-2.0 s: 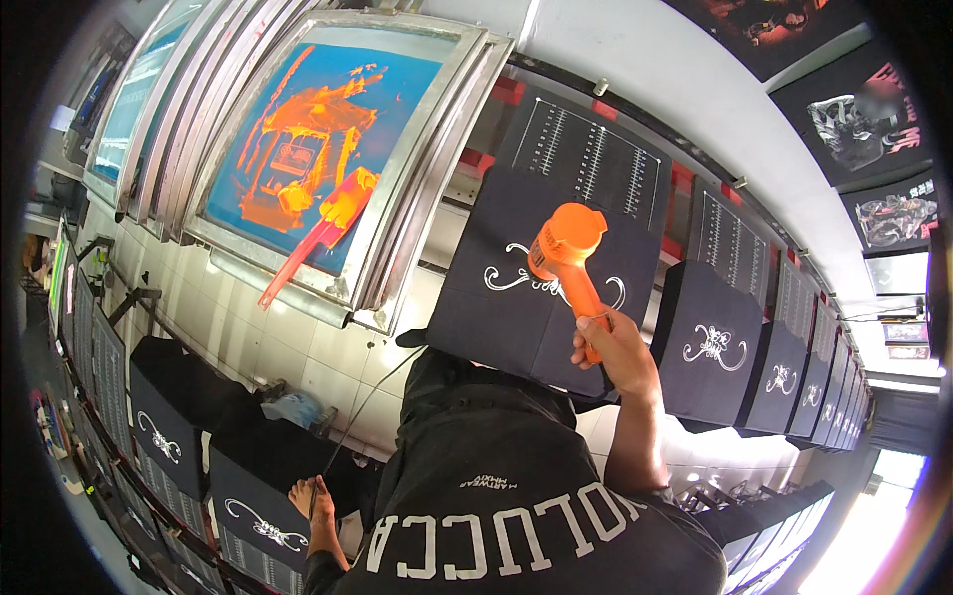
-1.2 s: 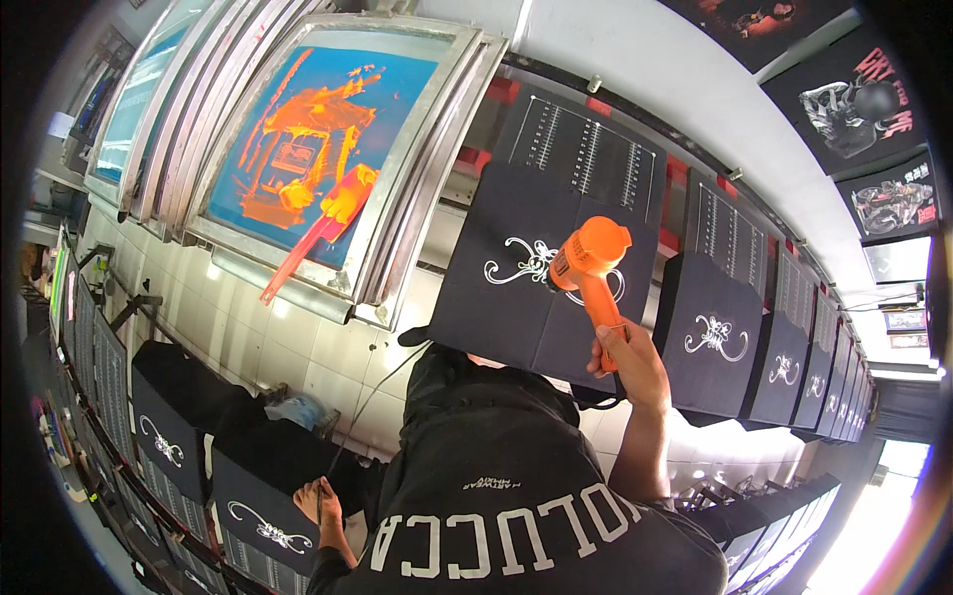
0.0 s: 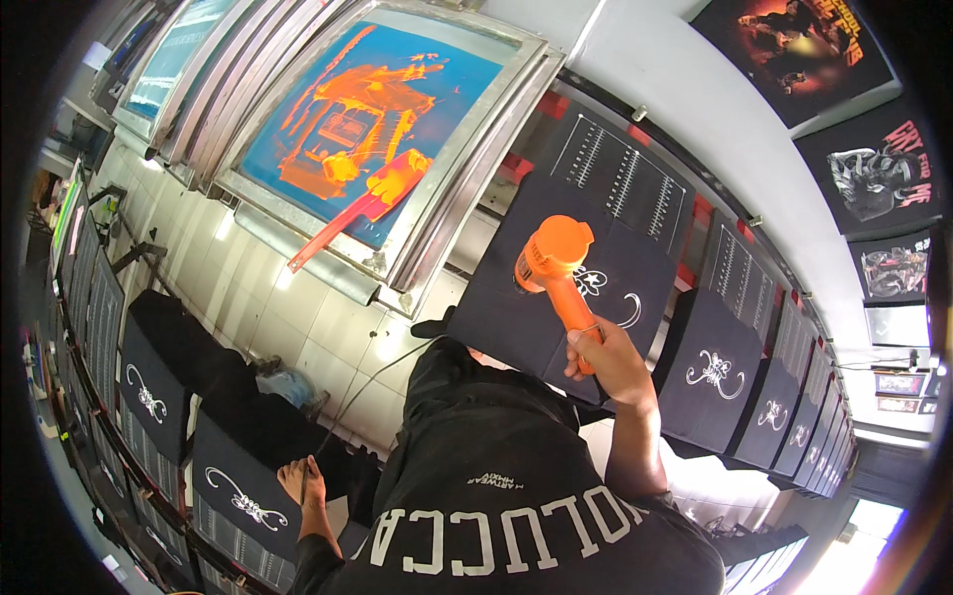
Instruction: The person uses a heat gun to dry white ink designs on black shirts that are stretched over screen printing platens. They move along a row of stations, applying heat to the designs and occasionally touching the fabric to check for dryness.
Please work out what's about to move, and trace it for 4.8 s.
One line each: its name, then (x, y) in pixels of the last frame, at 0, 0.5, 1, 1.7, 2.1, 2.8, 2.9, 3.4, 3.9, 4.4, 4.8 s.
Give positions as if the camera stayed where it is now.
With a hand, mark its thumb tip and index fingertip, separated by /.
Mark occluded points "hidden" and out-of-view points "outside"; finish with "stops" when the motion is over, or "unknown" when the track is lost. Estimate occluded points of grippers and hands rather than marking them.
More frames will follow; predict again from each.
orange heat gun: (558, 272) (558, 254) (543, 249) (600, 279) (447, 165) (111, 341) (107, 347) (96, 374) (102, 386) stops
black power cord with white plug: (322, 445) (320, 444) (317, 447) (315, 435) (244, 412) (231, 477) (239, 475) (287, 492) (276, 492) stops
left hand: (307, 457)/(306, 464) (308, 456)/(307, 462) (310, 459)/(309, 468) (311, 438)/(313, 444) (235, 395)/(247, 383) (217, 455)/(221, 442) (224, 445)/(228, 440) (275, 479)/(286, 471) (265, 479)/(279, 473) stops
right hand: (570, 332)/(567, 336) (571, 316)/(568, 321) (563, 308)/(559, 317) (611, 327)/(602, 313) (480, 324)/(458, 327) (119, 342)/(121, 336) (114, 342)/(116, 340) (98, 360)/(104, 365) (100, 371)/(106, 371) stops

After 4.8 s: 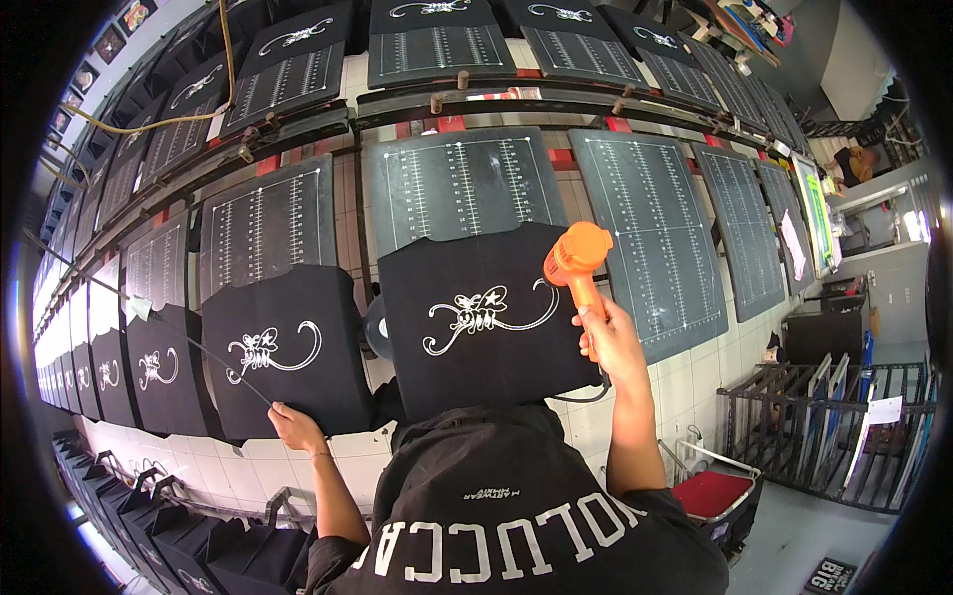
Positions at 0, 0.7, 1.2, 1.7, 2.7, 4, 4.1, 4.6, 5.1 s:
orange heat gun: (579, 268) (589, 282) (590, 302) (570, 316) (515, 313) (517, 287) (508, 287) (476, 285) (448, 295)
black power cord with white plug: (261, 394) (238, 380) (239, 386) (237, 404) (247, 392) stops
left hand: (275, 403)/(279, 407) (253, 388)/(248, 388) (256, 397)/(258, 396) (256, 404)/(259, 408) (263, 395)/(264, 403) stops
right hand: (584, 309)/(579, 297) (599, 322)/(592, 314) (602, 346)/(592, 332) (591, 357)/(579, 349) (538, 355)/(529, 344) (533, 332)/(527, 317) (527, 330)/(520, 319) (501, 326)/(493, 318) (478, 336)/(472, 331)

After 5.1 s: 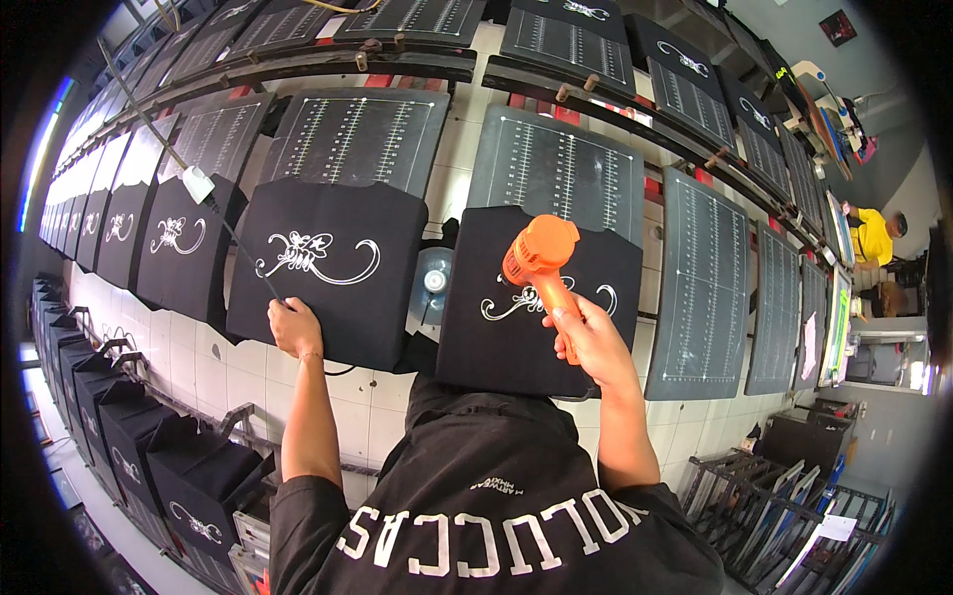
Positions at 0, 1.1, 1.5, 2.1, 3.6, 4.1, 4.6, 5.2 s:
orange heat gun: (542, 263) (575, 281) (587, 287) (585, 303) (552, 296) (529, 311) (508, 301) (517, 303)
right hand: (559, 311)/(549, 306) (580, 327)/(573, 315) (587, 331)/(580, 322) (588, 348)/(581, 334) (559, 342)/(552, 331) (541, 361)/(534, 350) (523, 351)/(516, 342) (534, 349)/(525, 333)

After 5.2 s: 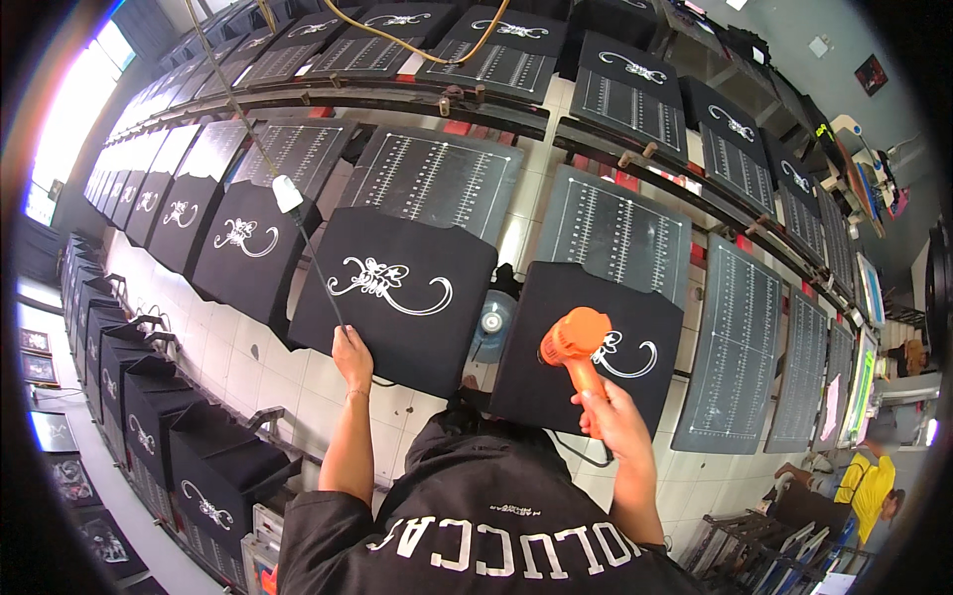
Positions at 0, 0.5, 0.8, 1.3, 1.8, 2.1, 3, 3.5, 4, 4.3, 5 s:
orange heat gun: (576, 350) (465, 300) (441, 260) (436, 260) (449, 262) (455, 273) (427, 298) (397, 291) (377, 275) (378, 261) (395, 245)
black power cord with white plug: (338, 315) (239, 333) (227, 317) (223, 291) (221, 278) (226, 279) (226, 278) (227, 276) (219, 278) (207, 265) (209, 266)
left hand: (347, 327)/(348, 334) (248, 339)/(250, 341) (234, 321)/(238, 327) (226, 300)/(213, 291) (234, 287)/(221, 282) (235, 286)/(224, 284) (235, 284)/(225, 282) (236, 285)/(225, 282) (221, 287)/(212, 280) (211, 284)/(205, 273) (210, 277)/(201, 272)
right hand: (587, 390)/(579, 377) (470, 345)/(470, 335) (431, 299)/(438, 296) (424, 299)/(430, 297) (434, 300)/(446, 294) (439, 310)/(450, 304) (413, 339)/(424, 332) (385, 331)/(396, 323) (366, 312)/(376, 306) (366, 297)/(376, 293) (380, 278)/(393, 274)

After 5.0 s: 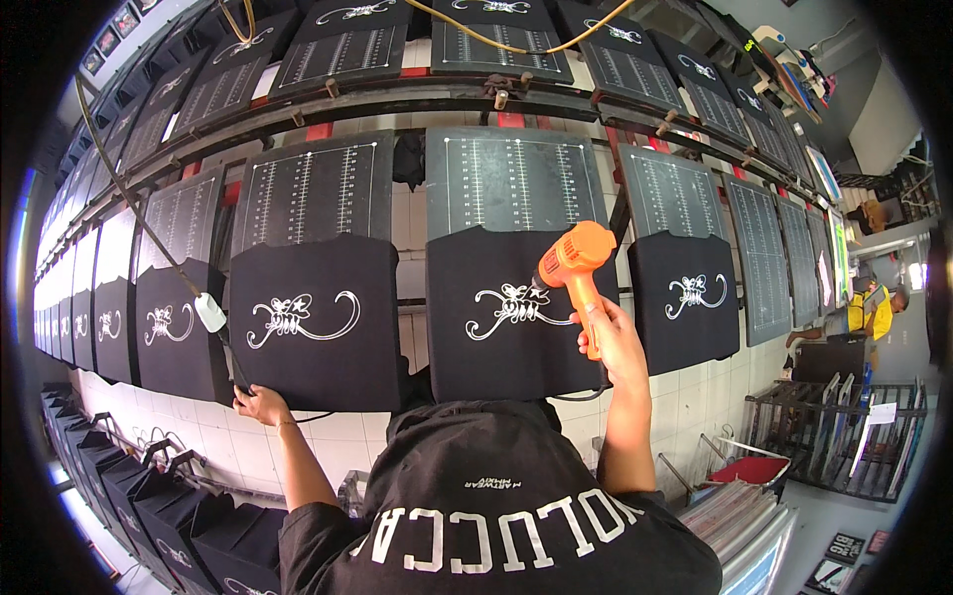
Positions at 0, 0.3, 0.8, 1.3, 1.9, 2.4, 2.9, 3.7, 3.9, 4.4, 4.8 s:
orange heat gun: (578, 268) (578, 272) (576, 286) (553, 280) (531, 274) (515, 278) (497, 283) (549, 289) (530, 296) (563, 296) (558, 295)
black power cord with white plug: (240, 375) (238, 378) (241, 378) (240, 377) (241, 378) (240, 379) (242, 379) (247, 381) (261, 383) (272, 381) (273, 379)
left hand: (250, 388)/(233, 387) (249, 388)/(233, 388) (250, 386)/(233, 387) (250, 388)/(233, 387) (250, 388)/(234, 388) (250, 387)/(234, 387) (251, 388)/(234, 387) (256, 392)/(239, 387) (268, 393)/(249, 387) (277, 388)/(259, 387) (276, 386)/(260, 386)
right hand: (587, 306)/(578, 297) (586, 310)/(577, 303) (588, 326)/(578, 316) (568, 323)/(559, 310) (553, 316)/(542, 305) (537, 322)/(527, 313) (520, 327)/(512, 323) (562, 331)/(554, 317) (553, 335)/(543, 323) (583, 337)/(571, 326) (577, 336)/(566, 323)

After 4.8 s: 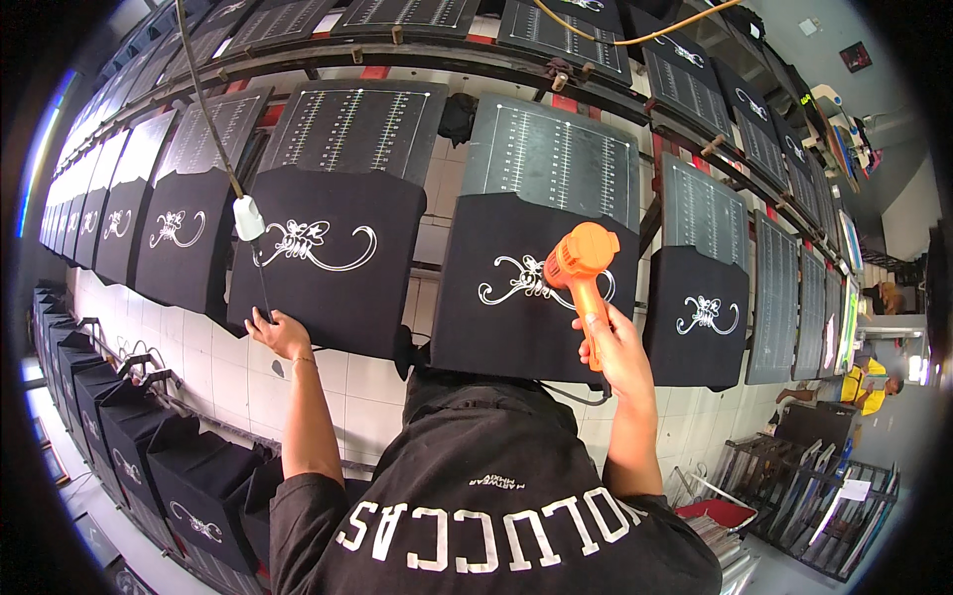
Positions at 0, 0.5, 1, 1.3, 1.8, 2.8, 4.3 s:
orange heat gun: (581, 271) (560, 279) (588, 271) (562, 261) (553, 270) (511, 292) (437, 271)
black power cord with white plug: (268, 305) (268, 306) (267, 306) (266, 306) (253, 307) (234, 294) (194, 324)
left hand: (269, 312)/(253, 310) (270, 312)/(252, 309) (270, 313)/(253, 310) (270, 312)/(252, 310) (259, 319)/(243, 306) (238, 301)/(229, 299) (196, 325)/(191, 329)
right hand: (592, 315)/(582, 302) (578, 326)/(567, 314) (600, 316)/(589, 304) (575, 307)/(564, 296) (559, 316)/(553, 303) (519, 343)/(515, 329) (436, 343)/(441, 310)

